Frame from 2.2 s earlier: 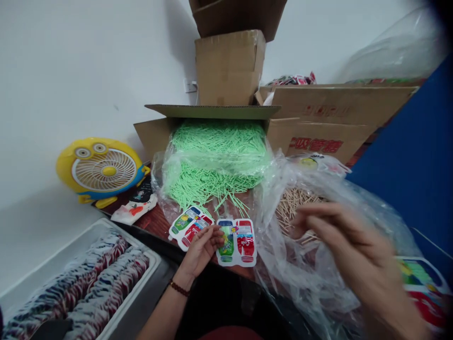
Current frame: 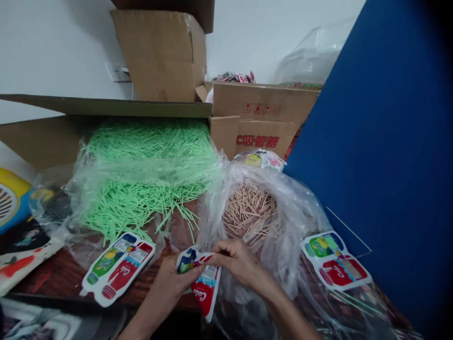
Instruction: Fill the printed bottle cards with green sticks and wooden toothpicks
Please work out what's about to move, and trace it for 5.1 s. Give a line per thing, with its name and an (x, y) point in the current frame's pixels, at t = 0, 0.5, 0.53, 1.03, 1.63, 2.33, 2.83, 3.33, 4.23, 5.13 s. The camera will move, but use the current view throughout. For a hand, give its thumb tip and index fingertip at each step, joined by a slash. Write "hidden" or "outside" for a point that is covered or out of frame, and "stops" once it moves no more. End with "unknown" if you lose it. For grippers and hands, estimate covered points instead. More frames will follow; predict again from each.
printed bottle card: (199, 276) (202, 275) (203, 276) (200, 275) (196, 279) (202, 284) (201, 285) (207, 288) (210, 284) (222, 280)
bunch of wooden toothpicks: hidden hidden hidden hidden hidden (247, 216) (246, 217) (245, 232) (254, 227) (246, 241)
left hand: (207, 267)/(200, 273) (210, 266)/(203, 278) (211, 267)/(203, 279) (208, 264)/(202, 275) (202, 267)/(199, 276) (209, 274)/(208, 279) (209, 274)/(207, 280) (215, 276)/(213, 282) (219, 272)/(219, 278) (230, 268)/(233, 264)
right hand: (208, 258)/(210, 264) (236, 212)/(234, 218) (239, 206)/(238, 211) (237, 191)/(239, 192) (243, 198)/(244, 201) (243, 219)/(239, 220) (244, 223)/(238, 223) (244, 229)/(240, 229) (256, 215)/(257, 212) (250, 230)/(249, 224)

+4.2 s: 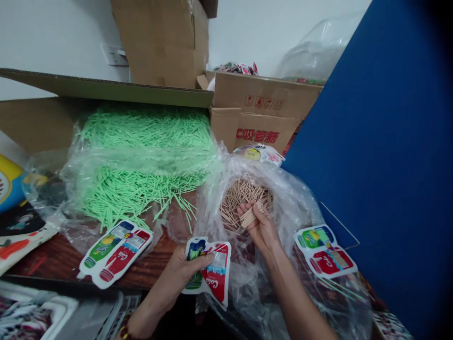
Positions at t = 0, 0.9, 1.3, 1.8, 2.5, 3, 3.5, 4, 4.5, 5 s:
printed bottle card: (207, 267) (218, 263) (224, 249) (224, 235) (208, 231) (207, 227) (217, 226) (224, 228) (218, 228) (230, 224)
bunch of wooden toothpicks: (250, 216) (243, 228) (238, 233) (238, 231) (222, 231) (221, 223) (231, 220) (239, 220) (232, 221) (279, 232)
left hand: (215, 256)/(215, 262) (227, 252)/(229, 249) (230, 242)/(231, 229) (225, 226)/(227, 225) (208, 216)/(210, 219) (207, 218)/(207, 218) (220, 223)/(219, 219) (228, 225)/(226, 222) (219, 222)/(219, 218) (229, 225)/(231, 230)
right hand: (253, 205)/(254, 203) (247, 217)/(246, 213) (236, 222)/(230, 220) (240, 211)/(232, 212) (230, 217)/(216, 218) (219, 228)/(217, 219) (230, 225)/(228, 215) (230, 225)/(229, 220) (230, 231)/(227, 223) (241, 224)/(236, 223)

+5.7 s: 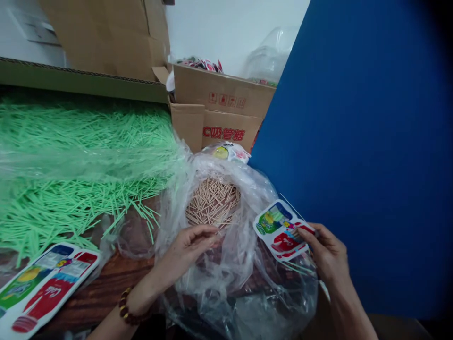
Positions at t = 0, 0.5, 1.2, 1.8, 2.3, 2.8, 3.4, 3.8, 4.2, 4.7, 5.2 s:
printed bottle card: (285, 230) (222, 240) (208, 242) (223, 248) (284, 234) hidden hidden hidden hidden hidden hidden
printed bottle card: (41, 287) (41, 287) (41, 287) (41, 287) (41, 287) (41, 287) (47, 289) (38, 288) (28, 291) (30, 290) (25, 286)
bunch of wooden toothpicks: (295, 234) (235, 237) hidden hidden hidden hidden hidden hidden hidden hidden hidden
bunch of green sticks: hidden hidden hidden hidden hidden hidden hidden hidden hidden (106, 199) (122, 214)
left hand: (219, 240)/(223, 232) (223, 236)/(219, 213) (208, 231)/(206, 232) (227, 246)/(227, 241) (191, 241)/(196, 240) (19, 276)/(26, 267) (24, 271)/(22, 269) (12, 272)/(14, 269) (12, 267)/(18, 264) (18, 261)/(7, 275) (3, 258)/(21, 255)
right hand: (298, 230)/(299, 227) (236, 235)/(237, 225) (222, 233)/(220, 233) (244, 237)/(243, 222) (298, 228)/(298, 226) (216, 221)/(211, 215) (66, 222)/(74, 222) (58, 221)/(63, 220) (79, 215)/(77, 215) (99, 203)/(101, 207) (120, 218)/(119, 223)

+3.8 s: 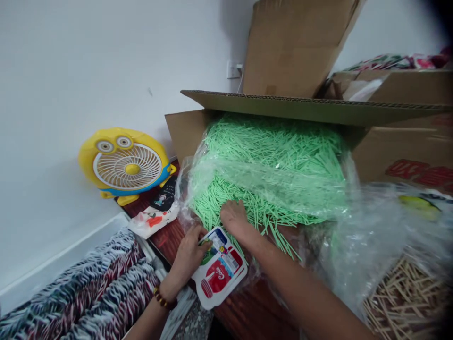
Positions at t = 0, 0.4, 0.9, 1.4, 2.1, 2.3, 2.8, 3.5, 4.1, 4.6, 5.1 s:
printed bottle card: (216, 265) (212, 263) (213, 264) (215, 262) (245, 285) (250, 313) outside outside outside outside outside
bunch of green sticks: hidden hidden (265, 214) (277, 238) (286, 248) (287, 255) (347, 296) outside outside (302, 334) (293, 326)
left hand: (208, 241)/(209, 240) (209, 239)/(209, 236) (212, 236)/(205, 242) (211, 232)/(212, 231) (231, 259)/(230, 249) (239, 277)/(238, 270) (292, 323)/(284, 324) outside outside outside/(306, 327) outside/(303, 318)
right hand: (226, 212)/(224, 210) (236, 213)/(232, 210) (259, 216)/(258, 219) (277, 243)/(272, 246) (282, 254)/(275, 256) (285, 257)/(280, 258) (350, 290)/(342, 278) outside/(349, 319) outside/(314, 316) outside (317, 324)/(322, 334)

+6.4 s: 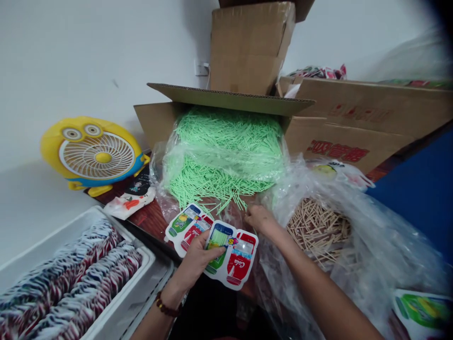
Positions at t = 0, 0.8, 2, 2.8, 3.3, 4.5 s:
printed bottle card: (231, 254) (241, 262) (244, 250) (271, 276) (281, 277) (279, 284)
bunch of green sticks: (219, 243) (227, 249) (233, 243) hidden hidden hidden
left hand: (227, 248)/(226, 238) (235, 257)/(235, 246) (243, 252)/(240, 238) (276, 265)/(271, 263) (286, 269)/(280, 273) (284, 271)/(279, 276)

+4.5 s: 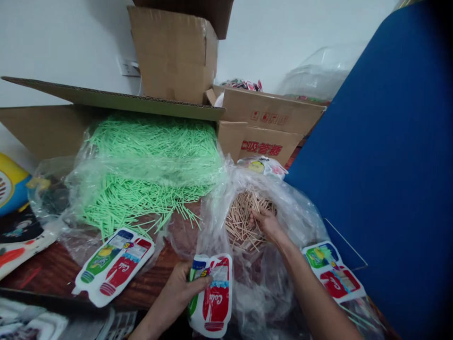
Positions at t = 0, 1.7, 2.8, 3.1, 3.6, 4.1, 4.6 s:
printed bottle card: (210, 294) (210, 295) (216, 311) (214, 301) (211, 283) (212, 273) (217, 261)
bunch of wooden toothpicks: hidden hidden (241, 250) (228, 264) (222, 270) (221, 263) (229, 251)
left hand: (214, 278)/(211, 284) (214, 279)/(215, 282) (220, 295)/(221, 289) (217, 289)/(219, 281) (213, 273)/(215, 268) (211, 267)/(208, 260) (215, 253)/(211, 247)
right hand: (251, 210)/(250, 213) (245, 238)/(245, 243) (242, 243)/(241, 241) (231, 253)/(228, 251) (228, 262)/(215, 244) (219, 268)/(216, 253) (227, 258)/(226, 243)

